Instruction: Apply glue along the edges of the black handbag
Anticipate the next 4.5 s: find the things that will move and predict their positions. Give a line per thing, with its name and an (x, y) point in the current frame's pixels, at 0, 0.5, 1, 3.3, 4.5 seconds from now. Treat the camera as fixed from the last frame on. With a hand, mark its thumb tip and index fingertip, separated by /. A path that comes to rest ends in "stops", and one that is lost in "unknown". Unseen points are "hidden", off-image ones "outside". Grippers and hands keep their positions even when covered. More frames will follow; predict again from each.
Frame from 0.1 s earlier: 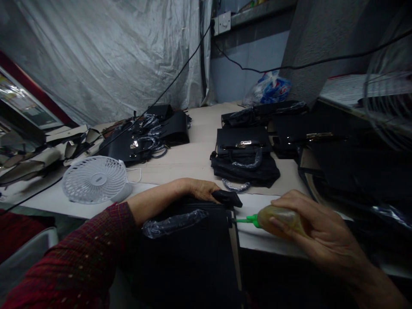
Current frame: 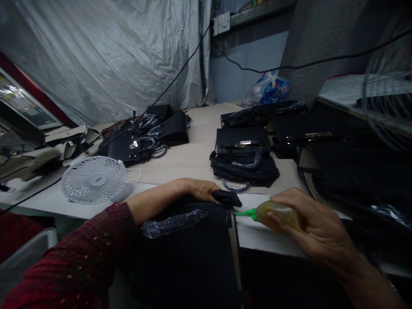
glue bottle with green nozzle: (276, 215) (277, 221) (276, 223) hidden (289, 287)
left hand: (221, 210)/(228, 208) (222, 211)/(229, 208) (223, 211)/(233, 208) (224, 214)/(229, 208) (225, 213)/(237, 206)
right hand: (273, 218)/(269, 207) (269, 218)/(266, 211) (271, 222)/(267, 216) unknown

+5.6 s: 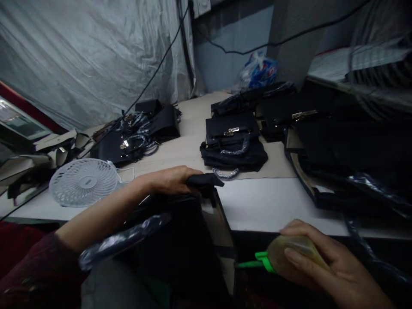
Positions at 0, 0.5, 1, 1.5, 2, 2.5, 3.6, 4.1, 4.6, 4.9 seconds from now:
black handbag with plastic-wrapped handles: (180, 245) (149, 226) (188, 219) (189, 223) (190, 224) (191, 224) (190, 223) (190, 224) stops
glue bottle with green nozzle: (293, 258) (288, 240) (284, 223) (280, 207) (275, 203) (273, 201) (275, 218) (275, 213) (280, 221) (281, 232)
left hand: (201, 198)/(210, 190) (161, 156)/(167, 146) (202, 187)/(213, 181) (202, 187)/(218, 181) (203, 190)/(220, 182) (206, 190)/(221, 181) (206, 191)/(221, 181) (206, 189)/(221, 180) (206, 188)/(220, 181) (206, 190)/(220, 183)

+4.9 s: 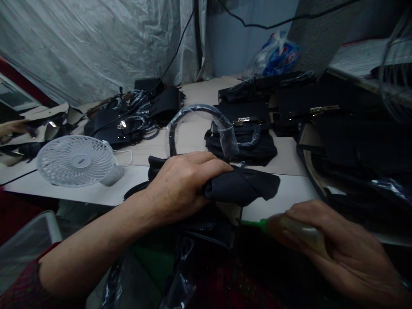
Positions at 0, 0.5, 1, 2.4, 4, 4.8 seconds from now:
black handbag with plastic-wrapped handles: (195, 220) (196, 220) (197, 221) (199, 225) (216, 210) (214, 207)
glue bottle with green nozzle: (293, 233) (296, 238) (301, 235) (314, 247) (367, 242) (292, 214)
left hand: (215, 182)/(232, 175) (214, 183)/(230, 176) (214, 184)/(231, 176) (214, 187)/(232, 178) (205, 201)/(221, 185) (210, 221)/(223, 205)
right hand: (291, 232)/(284, 219) (293, 237)/(288, 223) (299, 238)/(292, 222) (299, 237)/(297, 225) (356, 236)/(371, 223) (291, 210)/(291, 203)

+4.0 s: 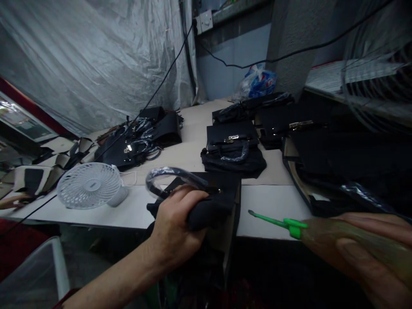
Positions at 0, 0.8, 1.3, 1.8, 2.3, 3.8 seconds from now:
glue bottle with green nozzle: (344, 245) (279, 223) (283, 229) (281, 228) (287, 231) (282, 247)
left hand: (198, 214)/(210, 199) (205, 233)/(214, 217) (206, 233)/(215, 216) (207, 231)/(216, 217) (209, 231)/(215, 216) (215, 231)/(216, 216)
right hand: (335, 240)/(345, 227) (278, 219)/(277, 212) (282, 231)/(279, 221) (278, 226)/(275, 216) (285, 231)/(284, 217) (283, 252)/(275, 238)

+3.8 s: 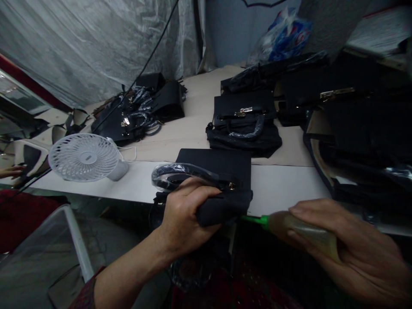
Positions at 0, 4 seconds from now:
glue bottle with green nozzle: (297, 232) (307, 252)

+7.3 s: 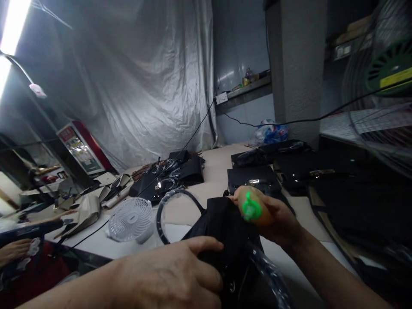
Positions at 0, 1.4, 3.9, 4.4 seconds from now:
black handbag with plastic-wrapped handles: (222, 240) (210, 249) (187, 247) (175, 290)
glue bottle with green nozzle: (254, 207) (257, 231) hidden hidden
right hand: (249, 191)/(238, 197) (255, 210)/(238, 210) unknown

